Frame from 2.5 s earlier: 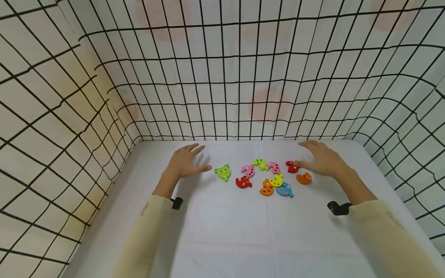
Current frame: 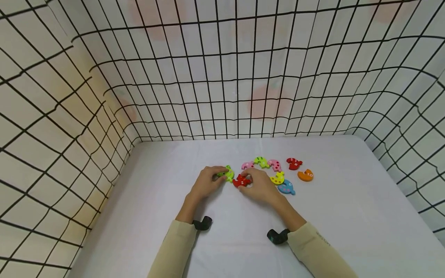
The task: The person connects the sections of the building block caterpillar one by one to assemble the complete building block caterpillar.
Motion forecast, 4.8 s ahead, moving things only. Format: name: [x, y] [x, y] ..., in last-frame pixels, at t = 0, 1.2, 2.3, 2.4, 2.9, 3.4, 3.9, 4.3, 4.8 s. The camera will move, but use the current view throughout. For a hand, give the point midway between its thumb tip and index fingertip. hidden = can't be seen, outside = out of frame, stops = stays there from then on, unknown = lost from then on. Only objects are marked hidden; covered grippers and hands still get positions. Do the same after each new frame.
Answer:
red caterpillar block: [241, 181] [235, 181] [230, 181] stops
orange dotted caterpillar block: hidden hidden [269, 187] [269, 187] [265, 184] [254, 182] [242, 183] [239, 184] [239, 185]
right hand: [243, 181] [239, 178] [267, 186] [268, 187] [265, 184] [253, 182] [242, 183] [239, 183] [238, 185]

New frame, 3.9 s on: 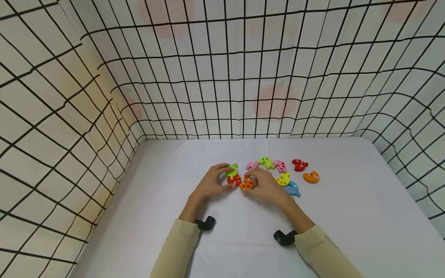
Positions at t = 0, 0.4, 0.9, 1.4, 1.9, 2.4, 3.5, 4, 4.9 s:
pink caterpillar block: [252, 166] [252, 166] [252, 166] [253, 168] [255, 174] [255, 174] [245, 179] stops
right hand: [247, 183] [243, 184] [243, 185] [256, 172] [258, 176] [256, 174] [247, 180] [246, 181] [267, 166]

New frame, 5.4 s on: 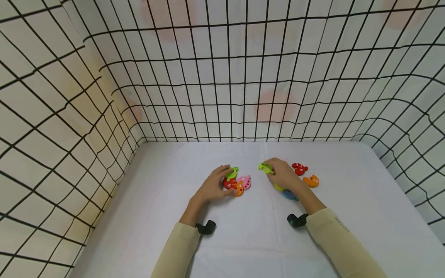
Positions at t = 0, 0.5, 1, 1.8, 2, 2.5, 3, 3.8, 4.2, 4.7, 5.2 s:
green dotted caterpillar block: [266, 168] [266, 170] [267, 168] [255, 174] [253, 175] stops
right hand: [268, 168] [267, 171] [268, 170] [256, 175] [253, 176] [253, 178] [253, 179] [283, 175] [291, 179] [291, 190] [293, 189]

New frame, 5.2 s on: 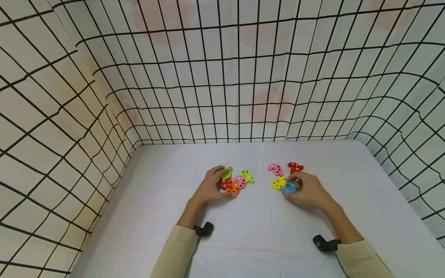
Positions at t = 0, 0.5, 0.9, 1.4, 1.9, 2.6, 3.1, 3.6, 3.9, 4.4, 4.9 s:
blue caterpillar block: [289, 188] [280, 179] [271, 180] [264, 181] [255, 181] [253, 183] stops
right hand: [289, 188] [279, 180] [270, 179] [263, 181] [255, 181] [253, 183] [263, 180] [277, 181] [281, 181] stops

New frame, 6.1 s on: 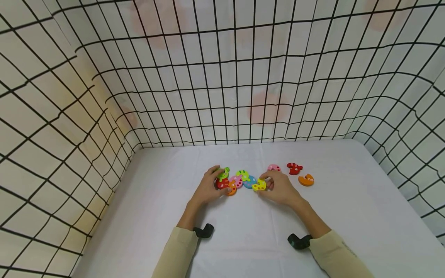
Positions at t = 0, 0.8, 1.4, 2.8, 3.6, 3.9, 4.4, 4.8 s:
red caterpillar block: [295, 168] [295, 168] [295, 168] [296, 168] [283, 170] [275, 172] [264, 177] [264, 179]
right hand: [262, 185] [260, 188] [273, 180] [297, 170] [288, 171] [279, 174] [268, 180] [267, 182]

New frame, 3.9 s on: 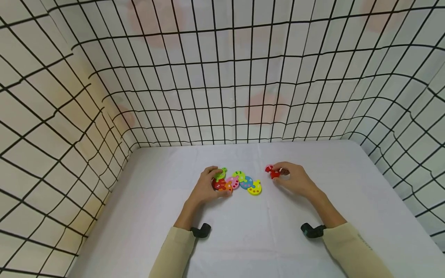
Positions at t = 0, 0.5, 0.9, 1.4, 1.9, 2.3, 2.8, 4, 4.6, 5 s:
red caterpillar block: [273, 171] [262, 177] [261, 179] stops
right hand: [277, 174] [266, 180] [265, 182] [263, 183] [265, 180] [276, 173] [276, 172] [278, 173] [271, 174] [271, 175]

